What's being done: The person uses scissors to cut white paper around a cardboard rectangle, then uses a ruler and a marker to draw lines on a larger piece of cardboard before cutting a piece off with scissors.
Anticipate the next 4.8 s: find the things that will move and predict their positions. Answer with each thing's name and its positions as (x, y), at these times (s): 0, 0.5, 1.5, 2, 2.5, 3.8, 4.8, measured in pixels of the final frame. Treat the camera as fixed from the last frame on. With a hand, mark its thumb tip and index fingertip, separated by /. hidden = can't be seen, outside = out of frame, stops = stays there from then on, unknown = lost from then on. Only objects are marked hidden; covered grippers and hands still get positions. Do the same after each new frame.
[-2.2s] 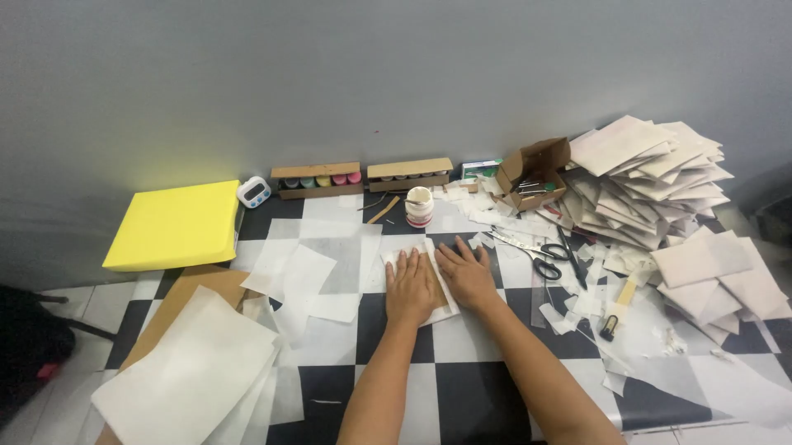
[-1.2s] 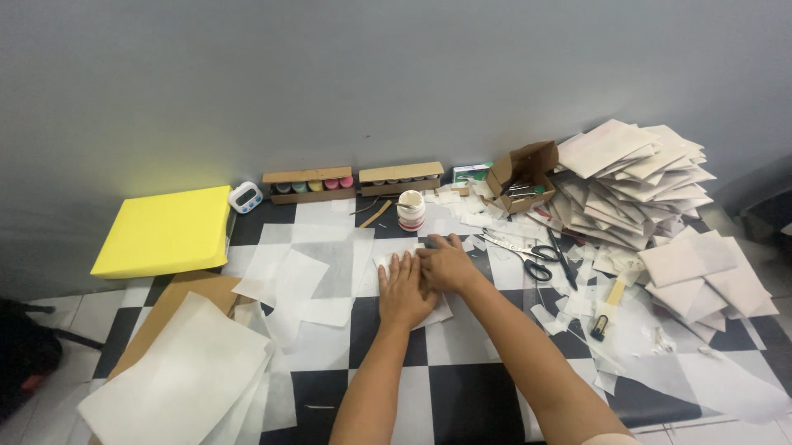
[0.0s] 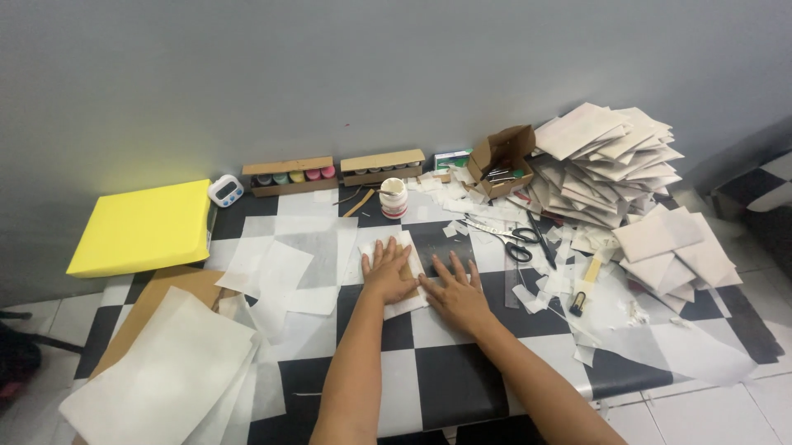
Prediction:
cardboard rectangle wrapped in white paper: (397, 274) (397, 273) (419, 274) (419, 272) (411, 279) (393, 255) (395, 266)
clear plastic ruler: (511, 279) (511, 279) (511, 279) (511, 279) (511, 279) (511, 279) (529, 270)
left hand: (420, 280)/(409, 246) (410, 266)/(397, 232) (412, 275)/(410, 248) (420, 278)/(410, 264) (448, 306)/(440, 287) (416, 292)/(397, 272) (409, 288)/(368, 262)
right hand: (428, 297)/(420, 276) (415, 309)/(422, 288) (484, 263)/(482, 268) (491, 258)/(491, 279) (459, 283)/(454, 279) (486, 267)/(496, 250) (531, 266)/(527, 258)

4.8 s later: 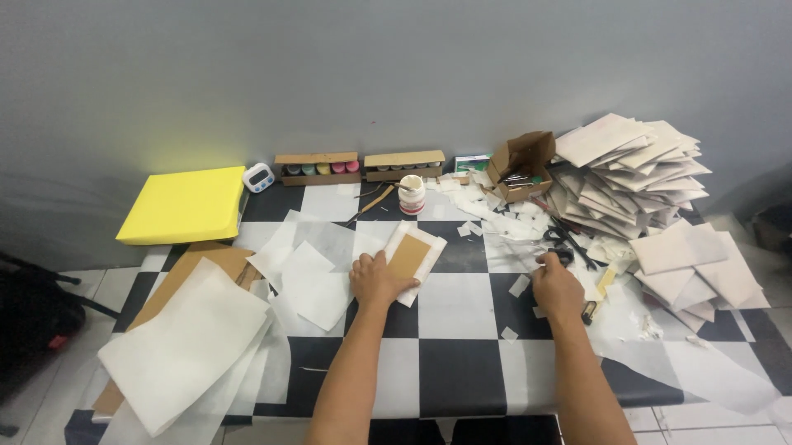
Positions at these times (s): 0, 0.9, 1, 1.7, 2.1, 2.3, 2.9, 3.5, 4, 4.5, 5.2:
clear plastic ruler: (526, 260) (451, 262) (456, 253) (446, 262) (440, 270) (441, 271) (425, 285) (420, 287) (431, 267) (434, 263) (441, 247)
left hand: (418, 281)/(382, 254) (417, 276)/(382, 251) (416, 276)/(382, 251) (416, 275)/(382, 249) (412, 271)/(382, 250) (418, 297)/(382, 250) stops
right hand: (542, 272)/(539, 265) (467, 269)/(462, 264) (475, 262)/(471, 259) (461, 273)/(459, 269) (455, 278)/(453, 273) (454, 281)/(452, 275) (442, 293)/(438, 291) (443, 296)/(437, 294) (447, 274)/(442, 270) (450, 272)/(439, 268) (462, 260)/(451, 256)

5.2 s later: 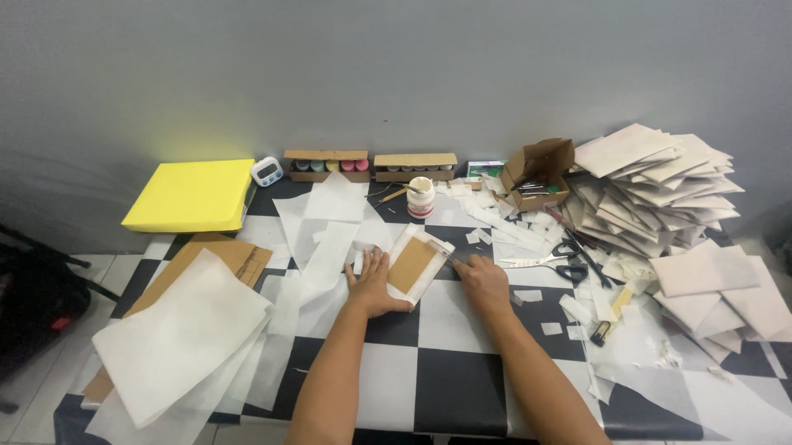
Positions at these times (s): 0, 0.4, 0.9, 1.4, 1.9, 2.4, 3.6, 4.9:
cardboard rectangle wrapped in white paper: (411, 265) (412, 264) (413, 265) (415, 265) (414, 265) (415, 266) (434, 266) (425, 286)
clear plastic ruler: (448, 255) (447, 251) (450, 268) (424, 301) (439, 283) (439, 280) (494, 266) (494, 266)
left hand: (418, 307)/(386, 254) (418, 308)/(385, 254) (407, 271)/(387, 255) (408, 265)/(388, 255) (420, 289)/(389, 255) (421, 301)/(389, 257) (418, 277)/(390, 257) (459, 304)/(457, 283)
right hand: (469, 270)/(458, 265) (466, 266)/(455, 259) (466, 278)/(454, 271) (444, 306)/(431, 298) (459, 289)/(446, 281) (460, 286)/(447, 278) (469, 271)/(467, 262) (548, 266)/(504, 247)

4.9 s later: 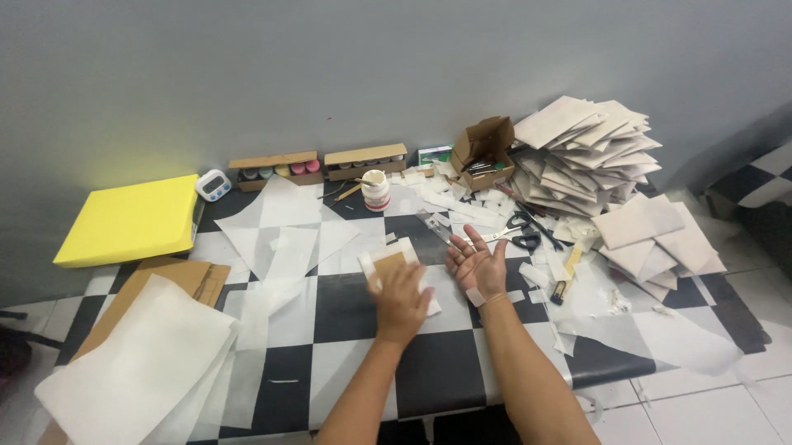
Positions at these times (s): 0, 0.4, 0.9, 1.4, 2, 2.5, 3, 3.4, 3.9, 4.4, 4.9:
cardboard rectangle wrapped in white paper: (395, 276) (399, 283) (399, 283) (399, 283) (402, 281) (396, 250) (406, 251) (404, 292) (404, 326) (385, 317) (384, 329)
black-handled scissors: (509, 232) (509, 232) (509, 232) (509, 232) (509, 232) (509, 232) (509, 232) (508, 234) (516, 229) (457, 264) (431, 288)
left hand: (430, 288)/(425, 267) (465, 302)/(458, 283) (330, 268)/(342, 281) (348, 267)/(355, 280) (387, 284)/(367, 263) (386, 276)/(386, 263) (390, 275)/(395, 263) (382, 272)/(394, 282) (387, 283)/(395, 277) (374, 278)/(381, 266) (384, 286)/(392, 273)
right hand: (507, 239)/(465, 227) (472, 242)/(459, 261) (457, 241)/(451, 264) (428, 260)/(432, 261) (420, 273)/(425, 262) (441, 259)/(441, 255) (437, 260)/(444, 275) (522, 242)/(510, 224) (525, 251)/(527, 234) (462, 281)/(453, 258) (444, 304)/(435, 278)

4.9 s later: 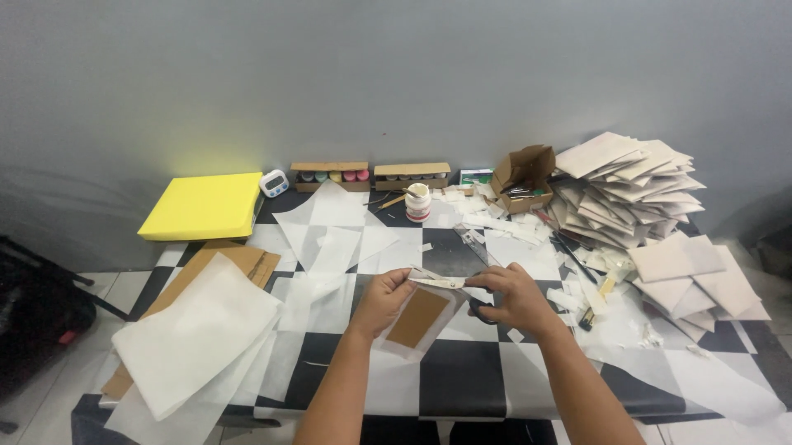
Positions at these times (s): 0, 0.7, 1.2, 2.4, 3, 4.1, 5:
cardboard rectangle wrapped in white paper: (417, 318) (423, 322) (427, 320) (414, 263) (375, 267) (378, 264) (380, 263)
black-handled scissors: (463, 288) (463, 292) (463, 291) (487, 268) (452, 309) stops
left hand: (419, 282)/(428, 272) (423, 286)/(432, 275) (426, 285)/(433, 278) (458, 293)/(455, 292) (412, 270)/(413, 262) (418, 274)/(419, 263) (418, 270)/(420, 261)
right hand: (473, 308)/(466, 282) (476, 304)/(469, 284) (481, 301)/(474, 286) (461, 273)/(477, 267) (442, 332)/(452, 307) (436, 331)/(449, 310) (440, 327)/(456, 306)

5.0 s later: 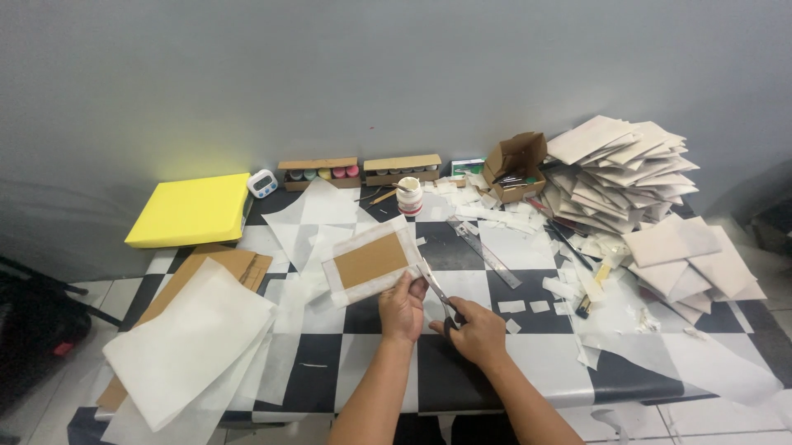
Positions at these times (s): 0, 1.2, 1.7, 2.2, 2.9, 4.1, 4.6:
cardboard rectangle wrapped in white paper: (370, 261) (378, 261) (379, 262) (397, 253) (446, 281) (376, 263) (404, 264)
black-handled scissors: (442, 299) (446, 297) (446, 296) (484, 276) (520, 261) (447, 300) (472, 264)
left hand: (409, 266)/(411, 257) (415, 267)/(415, 257) (419, 271)/(419, 262) (430, 281)/(431, 272) (417, 291)/(421, 277) (407, 269)/(412, 256) (432, 282)/(441, 289)
right hand: (434, 322)/(449, 300) (438, 318)/(449, 307) (435, 317)/(451, 303) (463, 289)/(469, 275) (488, 274)/(502, 259) (436, 319)/(446, 301) (442, 284)/(454, 270)

